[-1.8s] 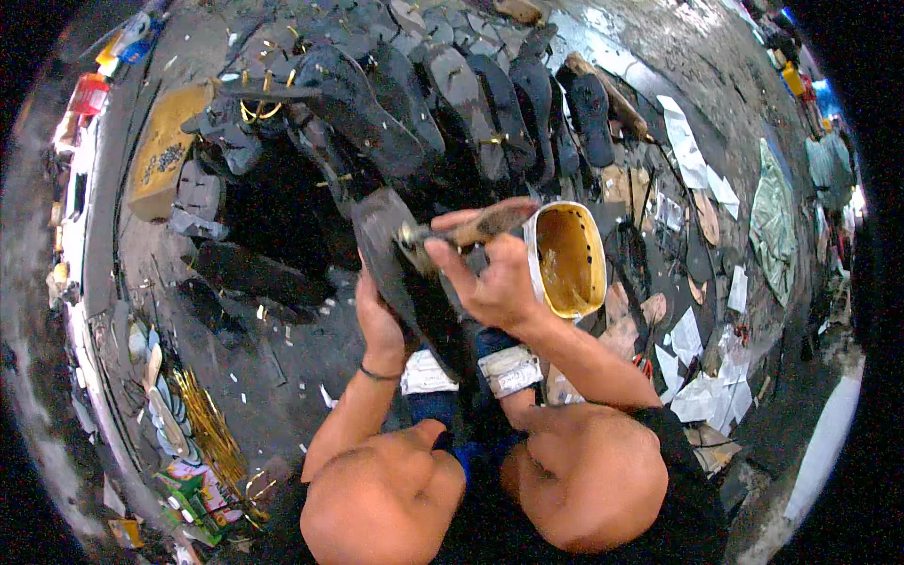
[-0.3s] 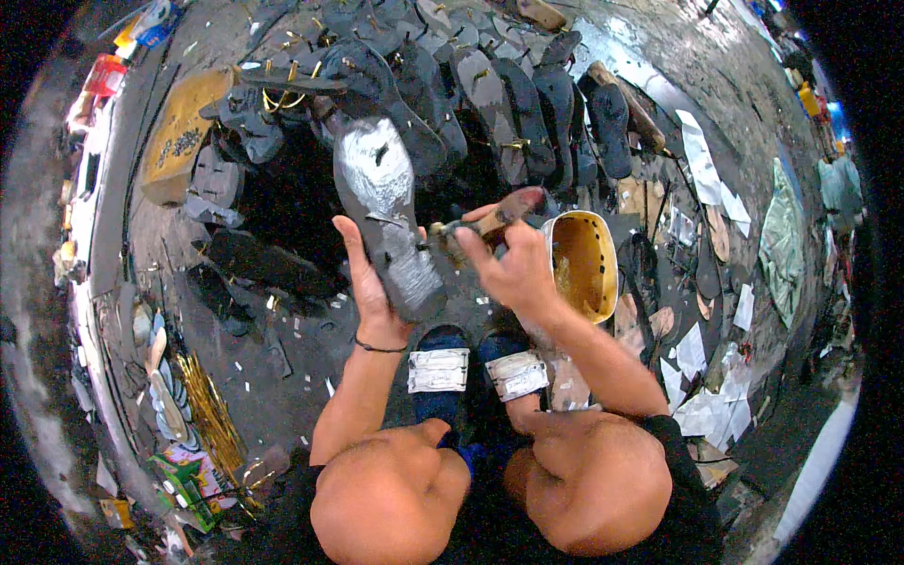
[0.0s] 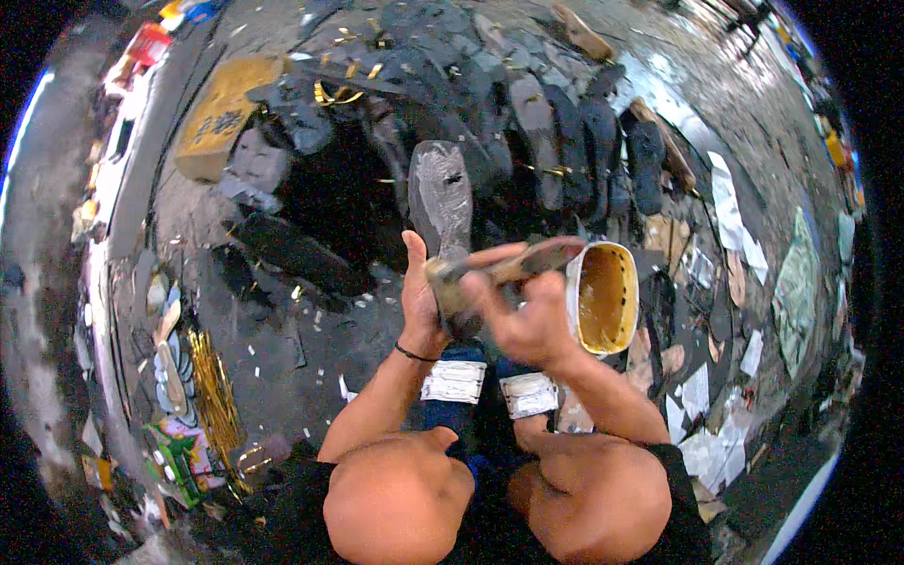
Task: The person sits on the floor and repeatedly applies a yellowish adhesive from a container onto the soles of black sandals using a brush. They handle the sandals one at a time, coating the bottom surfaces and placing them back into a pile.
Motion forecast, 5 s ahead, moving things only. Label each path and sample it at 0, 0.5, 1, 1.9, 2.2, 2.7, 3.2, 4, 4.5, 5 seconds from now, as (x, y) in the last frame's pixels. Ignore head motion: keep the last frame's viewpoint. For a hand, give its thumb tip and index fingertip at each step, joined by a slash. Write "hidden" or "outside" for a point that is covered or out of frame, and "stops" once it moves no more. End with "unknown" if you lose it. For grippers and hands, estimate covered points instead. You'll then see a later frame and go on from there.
wooden-handled glue brush: (501, 268) (563, 261) (679, 286) (617, 278) (637, 359) (522, 234) (503, 260) (529, 248) (521, 248) (451, 297)
black sandal: (444, 226) (324, 143) (266, 133) stops
dark sandal with gold straps: (263, 455) (263, 455) (278, 431) (313, 380) (424, 340) (451, 306) (459, 307) (430, 303) (452, 227) (448, 200)
left hand: (400, 237)/(477, 250) (268, 168)/(298, 134) (283, 361)/(264, 355) (318, 422)/(290, 400) (443, 359)/(428, 321) (420, 257)/(452, 250) (417, 261)/(448, 251) (390, 293)/(447, 297) (396, 221)/(463, 219) (401, 226)/(454, 233)
right hand: (465, 284)/(470, 282) (546, 251)/(539, 245) (665, 280)/(658, 278) (615, 288)/(628, 287) (614, 378)/(629, 347) (500, 244)/(511, 233) (488, 269)/(496, 259) (532, 243)/(517, 242) (490, 254)/(487, 244) (448, 312)/(450, 293)

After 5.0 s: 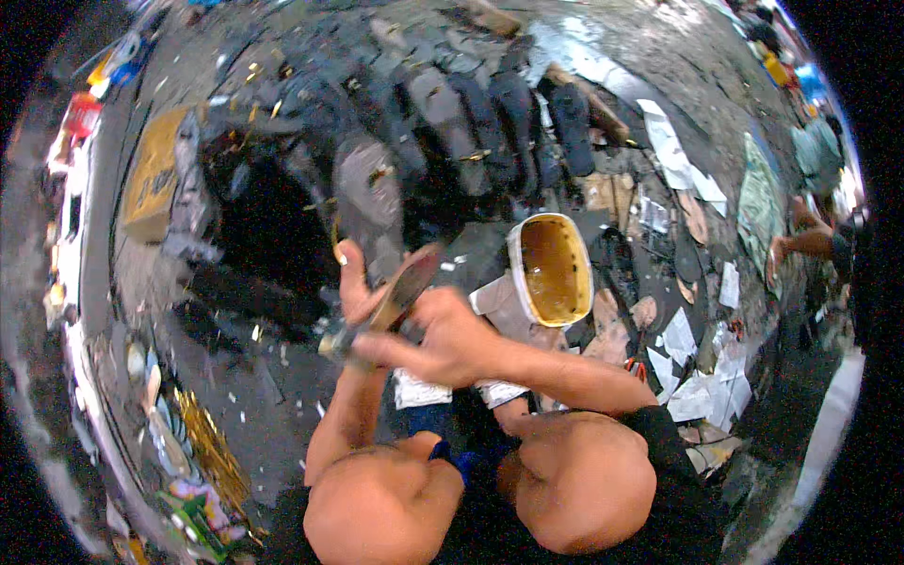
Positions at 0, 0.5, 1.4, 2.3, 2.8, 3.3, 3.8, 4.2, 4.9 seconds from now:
wooden-handled glue brush: (384, 307) (553, 202) (573, 251) (579, 104) (475, 95) (542, 102) (692, 160) (572, 240) (597, 307)
dark sandal with gold straps: (370, 212) (496, 111) (529, 32) stops
brown sandal with gold straps: hidden hidden hidden hidden hidden (221, 435) (200, 430) (363, 339) (414, 309)
brown sandal with dark straps: hidden hidden (391, 481) (306, 362) stops
brown sandal with gold straps: hidden hidden hidden (328, 491) (304, 483) (266, 418) stops
brown sandal with gold straps: hidden hidden hidden hidden (346, 495) (295, 400) stops
left hand: (333, 247)/(388, 241) (378, 405)/(359, 373) (373, 492)/(362, 482) (305, 498)/(306, 511) (296, 486)/(281, 495) (226, 401)/(210, 400) (215, 447)/(203, 446) (350, 387)/(338, 375) (433, 342)/(424, 310)
right hand: (383, 321)/(384, 302) (534, 188)/(529, 190) (570, 231)/(556, 231) (568, 94)/(553, 91) (442, 86)/(439, 79) (506, 105)/(504, 100) (668, 145)/(663, 152) (567, 247)/(576, 239) (599, 311)/(598, 299)

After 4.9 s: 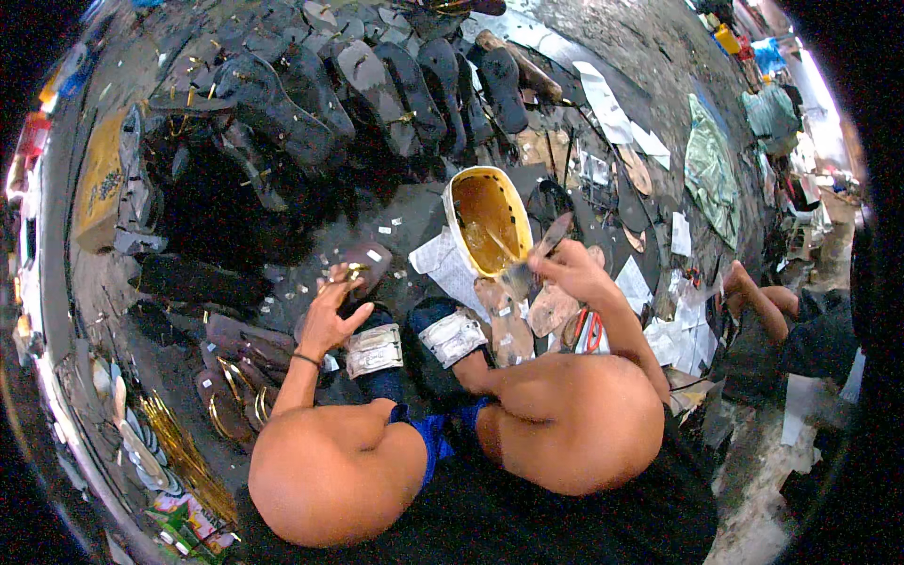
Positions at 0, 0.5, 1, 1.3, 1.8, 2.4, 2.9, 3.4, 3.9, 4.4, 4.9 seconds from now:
wooden-handled glue brush: (537, 254) (416, 164) (386, 216) (393, 197) (499, 199) (508, 185) (337, 236) (417, 159) (382, 172) (411, 244) (466, 114)
brown sandal with gold straps: (353, 278) (365, 254) (346, 248) (348, 256) (350, 322) (301, 212) (310, 180) (281, 187) (307, 188) (291, 173) (395, 66)
left hand: (374, 309)/(363, 278) (322, 217)/(349, 209) (302, 224)/(333, 212) (296, 223)/(321, 212) (325, 293)/(352, 294) (291, 223)/(340, 221) (268, 200)/(340, 184) (236, 194)/(293, 174) (269, 199)/(328, 185) (247, 186)/(303, 164) (282, 281)/(244, 256)
right hand: (538, 258)/(537, 247) (390, 181)/(396, 162) (360, 227)/(365, 209) (373, 192)/(378, 181) (495, 197)/(502, 196) (499, 191)/(490, 187) (326, 231)/(336, 217) (377, 176)/(387, 168) (355, 195)/(359, 176) (382, 251)/(373, 241) (442, 104)/(437, 106)

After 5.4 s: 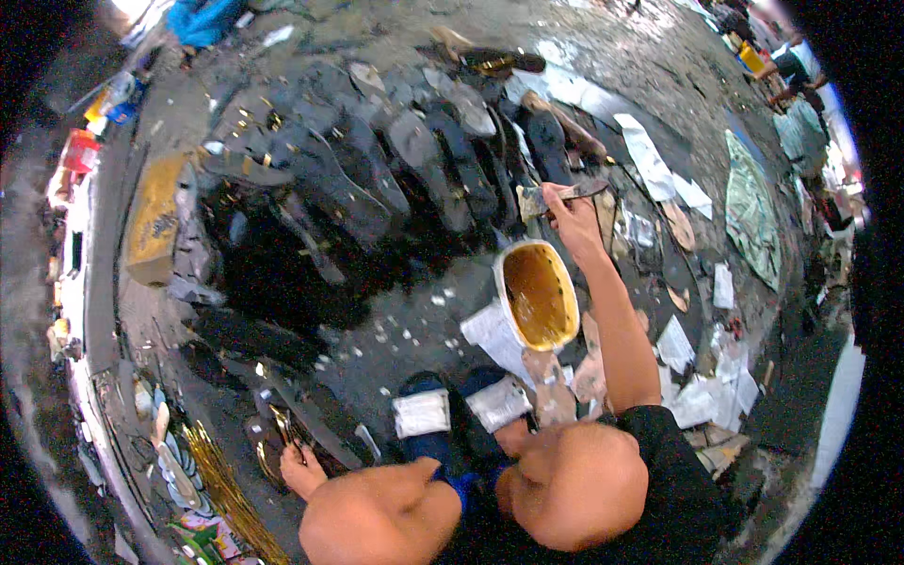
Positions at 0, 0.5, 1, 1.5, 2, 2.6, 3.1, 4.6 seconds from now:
wooden-handled glue brush: (561, 195) (589, 303) (605, 321) (521, 298) (425, 295) (457, 261) (430, 276) (486, 174)
brown sandal with dark straps: (322, 417) (374, 375) (347, 367) (347, 330) (400, 342) (390, 376) (327, 277) (433, 101)
left hand: (307, 447)/(293, 442) (380, 404)/(375, 381) (384, 383)/(373, 368) (387, 322)/(373, 302) (361, 310)/(387, 298) (363, 341)/(413, 341) (306, 285)/(371, 268) (306, 394)/(270, 380)
right hand: (538, 190)/(539, 192) (578, 311)/(592, 305) (588, 338)/(593, 326) (505, 315)/(506, 293) (405, 303)/(409, 288) (445, 265)/(437, 257) (412, 284)/(421, 273) (451, 160)/(453, 168)

